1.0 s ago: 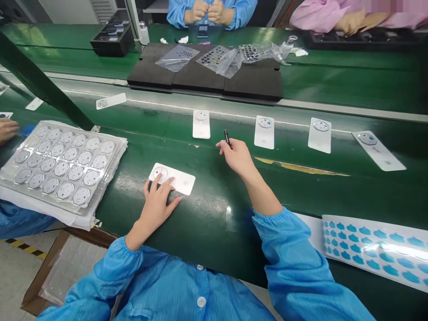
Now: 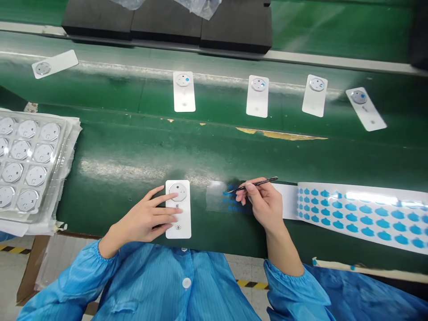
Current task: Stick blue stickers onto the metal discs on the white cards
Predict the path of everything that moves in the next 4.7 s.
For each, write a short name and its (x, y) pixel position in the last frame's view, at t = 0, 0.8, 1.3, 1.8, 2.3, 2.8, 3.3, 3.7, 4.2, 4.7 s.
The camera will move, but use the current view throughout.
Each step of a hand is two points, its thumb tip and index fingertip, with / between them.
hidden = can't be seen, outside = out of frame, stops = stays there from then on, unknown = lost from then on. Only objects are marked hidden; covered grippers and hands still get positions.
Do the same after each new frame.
black tweezers: (253, 185) (204, 179) (204, 179) (205, 180) (219, 182) (202, 177) (201, 175) stops
blue sticker: (226, 193) (186, 197) (186, 197) (186, 197) (191, 194) (182, 192) stops
left hand: (171, 221)/(178, 218) (180, 222)/(187, 197) (180, 222)/(187, 197) (185, 210)/(186, 183) (181, 199)/(187, 182) (177, 202)/(179, 183) stops
right hand: (247, 184)/(245, 188) (195, 179)/(198, 184) (195, 179)/(199, 185) (195, 182)/(198, 186) (215, 180)/(209, 184) (193, 175)/(195, 181) (190, 174)/(193, 180) stops

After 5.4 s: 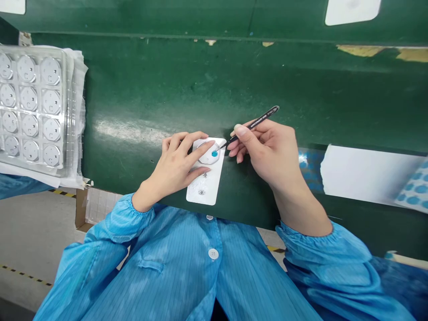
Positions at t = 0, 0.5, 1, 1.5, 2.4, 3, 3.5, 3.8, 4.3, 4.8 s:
black tweezers: (249, 128) (249, 128) (249, 129) (282, 119) (262, 135) (256, 142) (362, 25) outside outside (346, 137)
white card with metal disc: (206, 171) (206, 171) (206, 172) (218, 160) (231, 149) (223, 150) (233, 125) outside outside outside
white card with metal disc: outside outside outside outside outside outside outside outside outside (252, 61)
blue sticker: (215, 153) (215, 154) (215, 154) (226, 143) (234, 137) (240, 132) (247, 89) outside outside outside
left hand: (210, 169)/(213, 145) (210, 169)/(211, 145) (207, 168)/(211, 158) (222, 155)/(222, 136) (250, 125)/(226, 111) (246, 129)/(229, 132) (221, 64)/(217, 33) outside outside (223, 29)/(221, 10)
right hand: (233, 126)/(233, 138) (232, 127)/(232, 138) (235, 126)/(232, 137) (255, 128)/(249, 124) (240, 139)/(242, 151) (235, 143)/(235, 143) (248, 129)/(246, 119) outside outside/(402, 18) (328, 136)/(303, 146)

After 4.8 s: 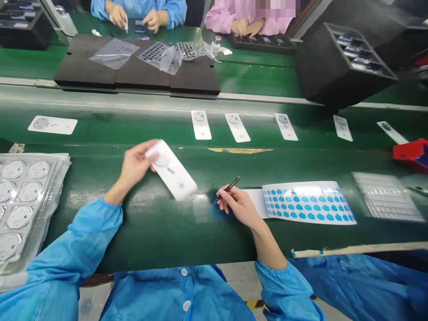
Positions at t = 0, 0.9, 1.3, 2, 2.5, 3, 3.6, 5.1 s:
black tweezers: (227, 190) (206, 193) (204, 194) (204, 194) (205, 194) (220, 201) (195, 192) (184, 207)
white card with metal disc: (171, 169) (184, 225) (184, 225) (183, 225) (184, 225) (182, 227) (181, 207) (165, 204)
blue sticker: hidden (190, 210) (189, 212) (190, 212) (190, 212) (189, 215) hidden (169, 193)
left hand: (159, 156)/(158, 146) (184, 220)/(188, 203) unknown
right hand: (219, 191)/(217, 196) (197, 196)/(197, 203) (195, 197)/(195, 204) (195, 197)/(195, 204) (195, 198)/(195, 204) (208, 203)/(205, 204) (181, 196)/(191, 205) (175, 209)/(175, 211)

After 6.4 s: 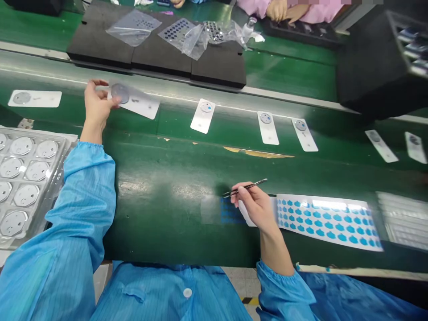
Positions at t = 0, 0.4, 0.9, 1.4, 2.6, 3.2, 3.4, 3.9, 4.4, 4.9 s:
black tweezers: (245, 187) (242, 188) (222, 191) (221, 191) (219, 190) (220, 190) (220, 190) (221, 192) (216, 189) (201, 196)
white card with metal disc: (134, 100) (202, 196) (198, 220) (197, 218) (197, 218) (197, 219) (197, 219) (198, 219) (198, 210) (185, 203)
blue sticker: hidden hidden (204, 205) (202, 205) (202, 206) (202, 205) (202, 205) (203, 206) (197, 197) (187, 188)
left hand: (130, 96)/(108, 88) (194, 176)/(194, 166) (189, 209)/(196, 196) (190, 209)/(198, 196) (191, 209)/(198, 196) (191, 209)/(198, 196) (191, 209)/(198, 197) (192, 215)/(199, 194) (197, 204)/(192, 189) (191, 188)/(182, 179)
right hand: (240, 187)/(234, 190) (234, 187)/(230, 192) (215, 191)/(212, 198) (211, 192)/(210, 197) (209, 191)/(210, 197) (209, 191)/(209, 197) (209, 191)/(209, 197) (210, 194)/(210, 198) (208, 195)/(205, 196) (191, 201)/(193, 204)

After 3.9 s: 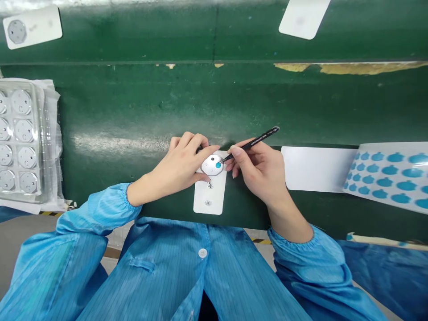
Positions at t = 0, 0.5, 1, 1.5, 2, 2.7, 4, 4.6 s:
black tweezers: (251, 144) (242, 140) (216, 151) (213, 159) (228, 140) (229, 140) (267, 25) (311, 111)
white card with metal disc: (211, 182) (212, 170) (195, 162) (190, 162) (205, 169) (209, 170) (216, 38) outside
white card with metal disc: (33, 27) (33, 27) (33, 27) (33, 27) (33, 27) (33, 27) (78, 31) (90, 28)
blue sticker: (219, 165) (212, 152) (198, 141) (199, 145) (210, 147) (212, 146) outside outside
left hand: (205, 175)/(216, 149) (210, 164)/(203, 142) (199, 140)/(188, 129) (199, 143)/(189, 143) (206, 158)/(208, 139) (209, 157)/(209, 147) (99, 30)/(57, 23) (91, 24)/(42, 5)
right hand: (232, 148)/(230, 154) (227, 149)/(223, 151) (201, 159)/(205, 163) (198, 164)/(199, 166) (207, 149)/(210, 157) (209, 149)/(213, 158) (231, 43)/(237, 71) (285, 112)/(268, 121)

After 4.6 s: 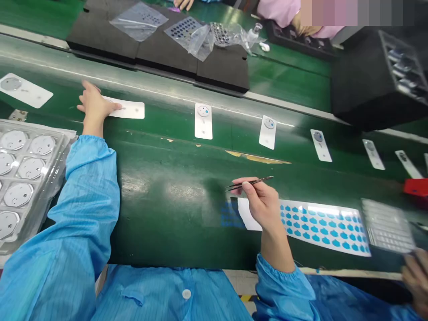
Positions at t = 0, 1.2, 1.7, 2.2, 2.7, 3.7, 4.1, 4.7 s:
black tweezers: (250, 183) (226, 193) (226, 194) (223, 192) (223, 193) (232, 196) (223, 196) (224, 195)
white card with metal disc: (123, 108) (210, 221) (208, 220) (208, 220) (208, 220) (204, 221) stops
blue sticker: hidden (207, 208) (206, 209) (206, 209) (207, 208) (199, 205) stops
left hand: (123, 105)/(94, 90) (196, 220)/(202, 199) (196, 220)/(203, 198) (196, 219)/(203, 198) (196, 219)/(204, 198) (192, 210)/(198, 194) stops
right hand: (240, 182)/(232, 183) (218, 195)/(214, 200) (217, 195)/(215, 200) (215, 193)/(213, 198) (214, 193)/(213, 199) (221, 198)/(216, 198) (212, 199)/(211, 200) (213, 196)/(211, 200)

